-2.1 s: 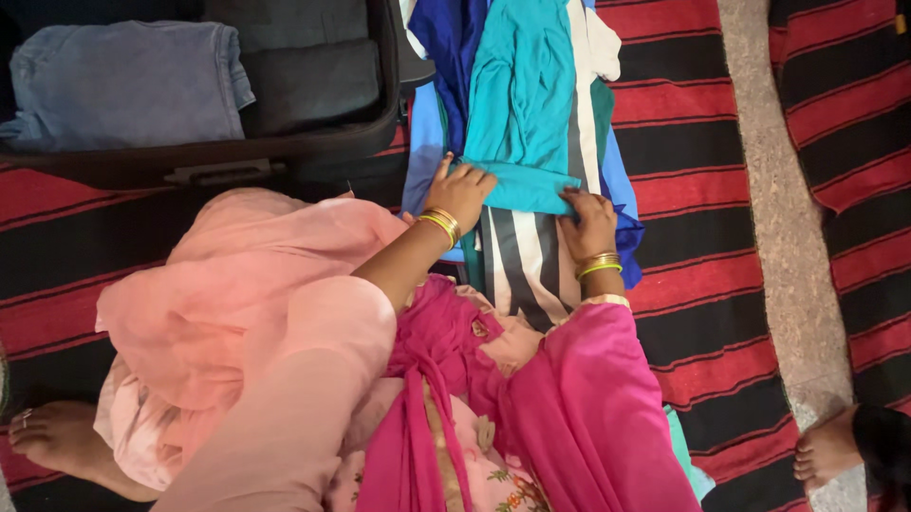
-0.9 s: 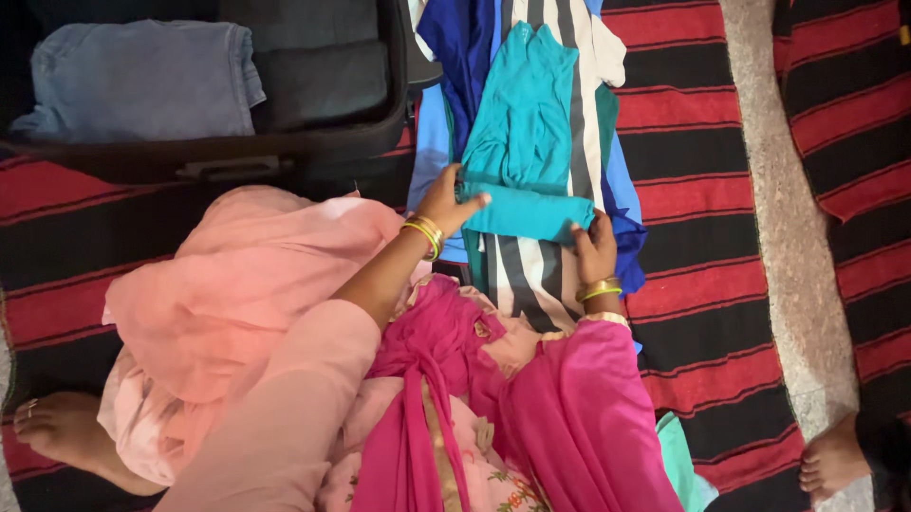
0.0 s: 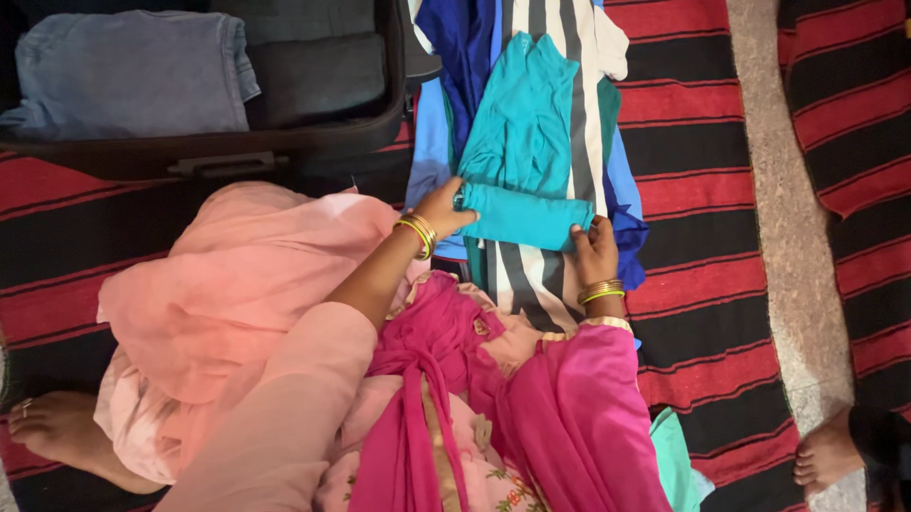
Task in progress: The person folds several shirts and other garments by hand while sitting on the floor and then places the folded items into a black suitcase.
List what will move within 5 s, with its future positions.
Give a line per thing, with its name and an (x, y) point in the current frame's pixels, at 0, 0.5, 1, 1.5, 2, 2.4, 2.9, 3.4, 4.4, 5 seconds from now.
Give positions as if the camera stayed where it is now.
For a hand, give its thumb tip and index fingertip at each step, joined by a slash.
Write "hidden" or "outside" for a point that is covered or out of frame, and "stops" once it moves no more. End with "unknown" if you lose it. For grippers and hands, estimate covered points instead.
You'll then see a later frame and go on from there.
turquoise shirt: (524, 152) (526, 150) (523, 147) (523, 146) (522, 168) (523, 166) (523, 168) (524, 182) (523, 177) (518, 176)
left hand: (477, 216)/(466, 185) (476, 209)/(460, 170) (475, 221)/(494, 199) (470, 218)/(481, 196) (478, 225)/(480, 205) (483, 204)/(467, 175) (476, 224)/(472, 187) (483, 205)/(460, 170) (473, 197)/(464, 163) (490, 242)/(501, 192)
right hand: (576, 227)/(584, 218) (576, 222)/(600, 217) (549, 238)/(554, 207) (565, 231)/(567, 207) (576, 232)/(582, 216) (574, 213)/(581, 208) (579, 215)/(583, 213) (580, 211)/(589, 209) (571, 217)/(596, 209) (507, 231)/(541, 189)

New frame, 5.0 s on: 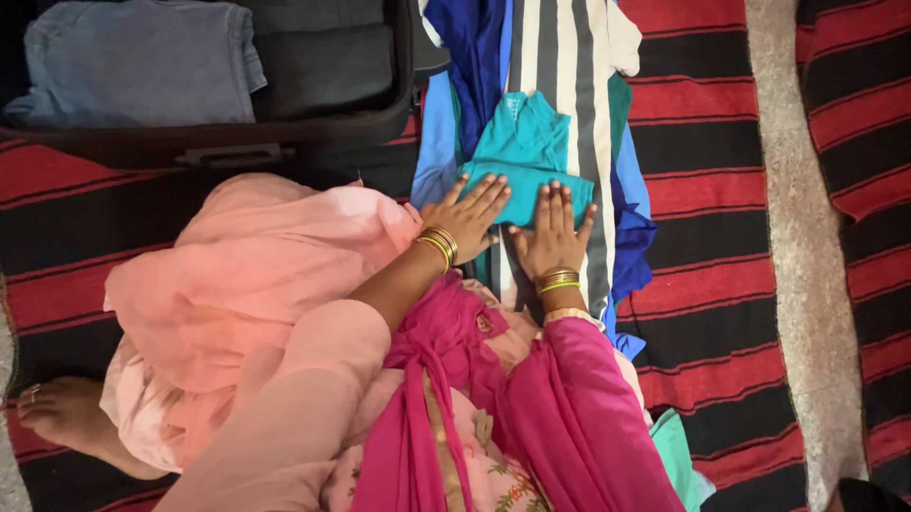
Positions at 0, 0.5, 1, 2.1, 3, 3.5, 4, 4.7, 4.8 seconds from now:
left hand: (495, 237)/(508, 186) (474, 211)/(483, 167) (480, 218)/(485, 177) (481, 164)/(453, 141) (500, 188)/(496, 142) (512, 203)/(528, 148) (508, 208)/(525, 150) (516, 209)/(528, 150) (516, 210)/(528, 148)
right hand: (513, 227)/(548, 185) (531, 227)/(565, 186) (553, 229)/(563, 191) (568, 196)/(581, 187) (548, 177)/(583, 146) (512, 199)/(547, 149) stops

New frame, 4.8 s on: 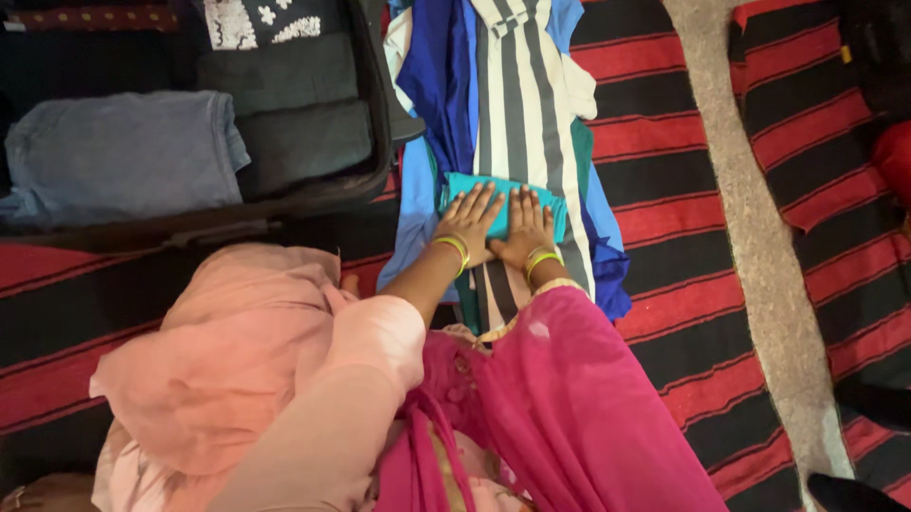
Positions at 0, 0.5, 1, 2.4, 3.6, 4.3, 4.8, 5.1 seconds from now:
turquoise shirt: (504, 205) (505, 208) (521, 205) (429, 279) (223, 64) outside outside outside
left hand: (494, 251)/(500, 192) (489, 212)/(502, 189) (490, 198)/(502, 185) (377, 290)/(391, 250) (143, 80)/(146, 44) outside outside outside
right hand: (491, 244)/(516, 189) (507, 246)/(516, 190) (537, 227)/(545, 193) (475, 286)/(466, 256) (285, 84)/(273, 34) outside outside outside

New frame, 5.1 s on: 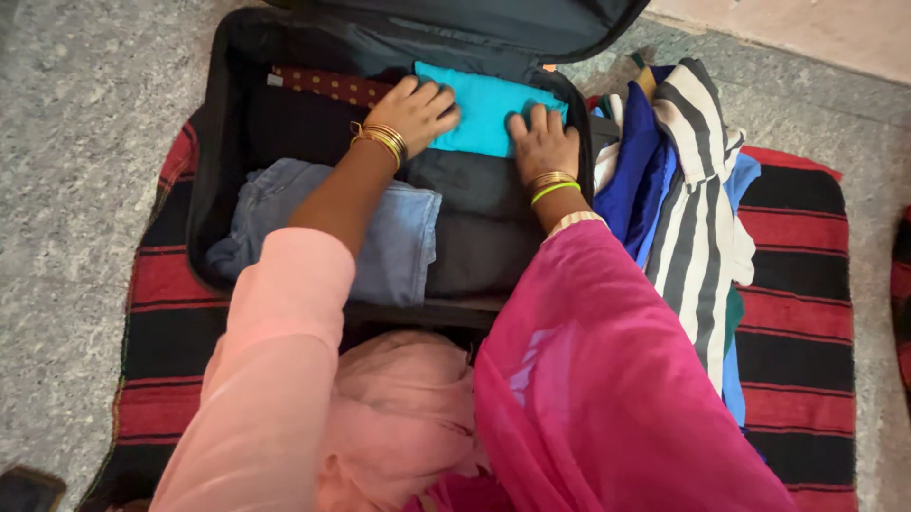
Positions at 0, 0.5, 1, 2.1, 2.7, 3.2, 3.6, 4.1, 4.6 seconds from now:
turquoise shirt: (488, 110) (483, 115) (489, 107) (488, 179) stops
left hand: (441, 121)/(452, 110) (442, 116)/(446, 105) (473, 149)/(461, 92) (425, 177)/(408, 142) (395, 259)/(374, 209) (400, 260)/(378, 211) (402, 256)/(379, 210) (400, 245)/(388, 215) (605, 403)/(588, 376)
right hand: (524, 133)/(517, 121) (529, 142)/(533, 124) (480, 149)/(530, 108) (488, 193)/(514, 159) (390, 271)/(400, 232) (405, 283)/(402, 233) (435, 268)/(446, 227) (564, 338)/(582, 304) (701, 429)/(714, 430)

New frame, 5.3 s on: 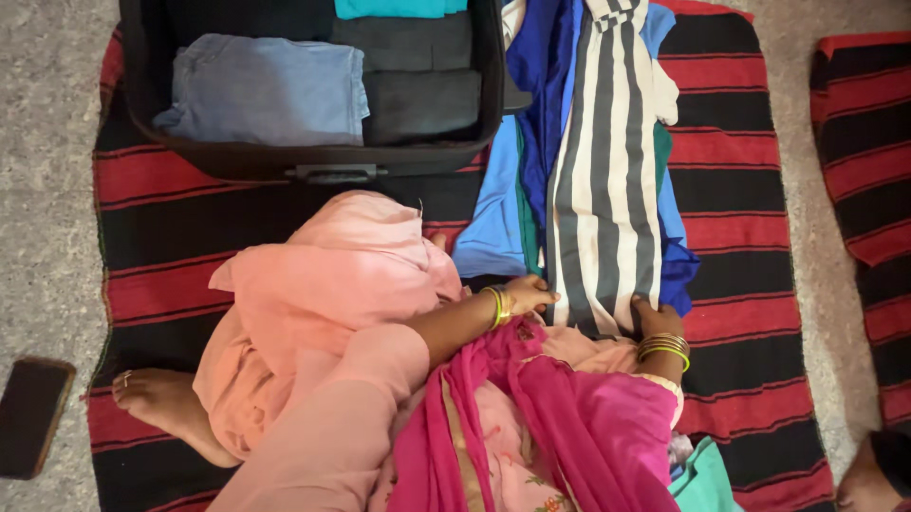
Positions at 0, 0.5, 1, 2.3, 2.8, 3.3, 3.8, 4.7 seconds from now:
grey and white striped shirt: (606, 164) (616, 161) (610, 161) (608, 165) (614, 185) (615, 192) (640, 219) (618, 217)
left hand: (563, 295)/(550, 291) (580, 295)/(565, 287) (588, 292)/(562, 288) (557, 260)/(570, 246) (563, 284)/(563, 292) (598, 318)/(614, 296) (657, 369)/(663, 377) (572, 441)/(551, 432)
right hand: (636, 295)/(659, 305) (632, 298)/(645, 294) (612, 305)/(617, 309) (610, 286)/(617, 245) (623, 303)/(626, 277) (648, 316)/(638, 293) (706, 356)/(697, 313) (672, 398)/(662, 383)

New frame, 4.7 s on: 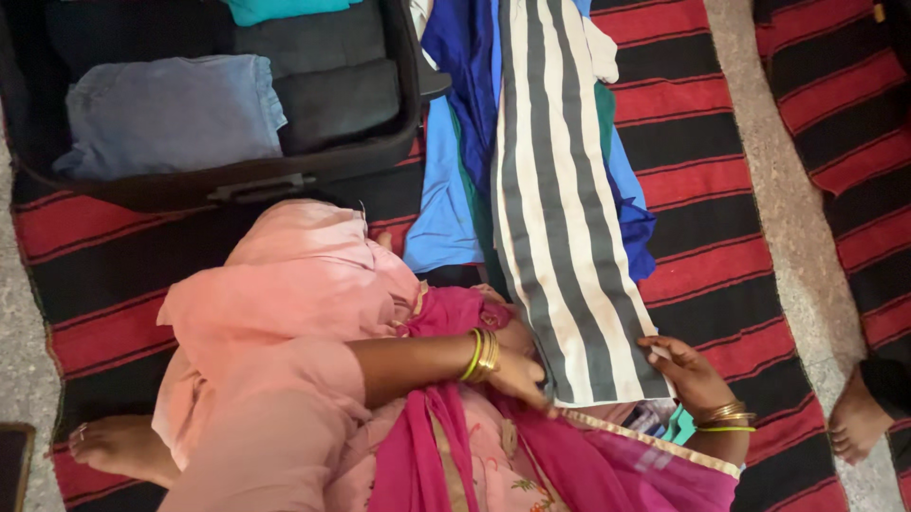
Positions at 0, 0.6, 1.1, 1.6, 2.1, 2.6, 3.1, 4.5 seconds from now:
left hand: (553, 417)/(534, 411) (541, 363)/(577, 373) (538, 361)/(567, 355) (534, 332)/(553, 316) (542, 302)/(545, 287) (535, 316)/(514, 274) (531, 316)/(541, 279) (527, 333)/(539, 325)
right hand: (651, 358)/(641, 344) (651, 398)/(647, 349) (654, 385)/(654, 355) (653, 315)/(647, 319) (644, 314)/(647, 307) (644, 320)/(641, 315) (640, 334)/(637, 311) (653, 325)/(643, 312)

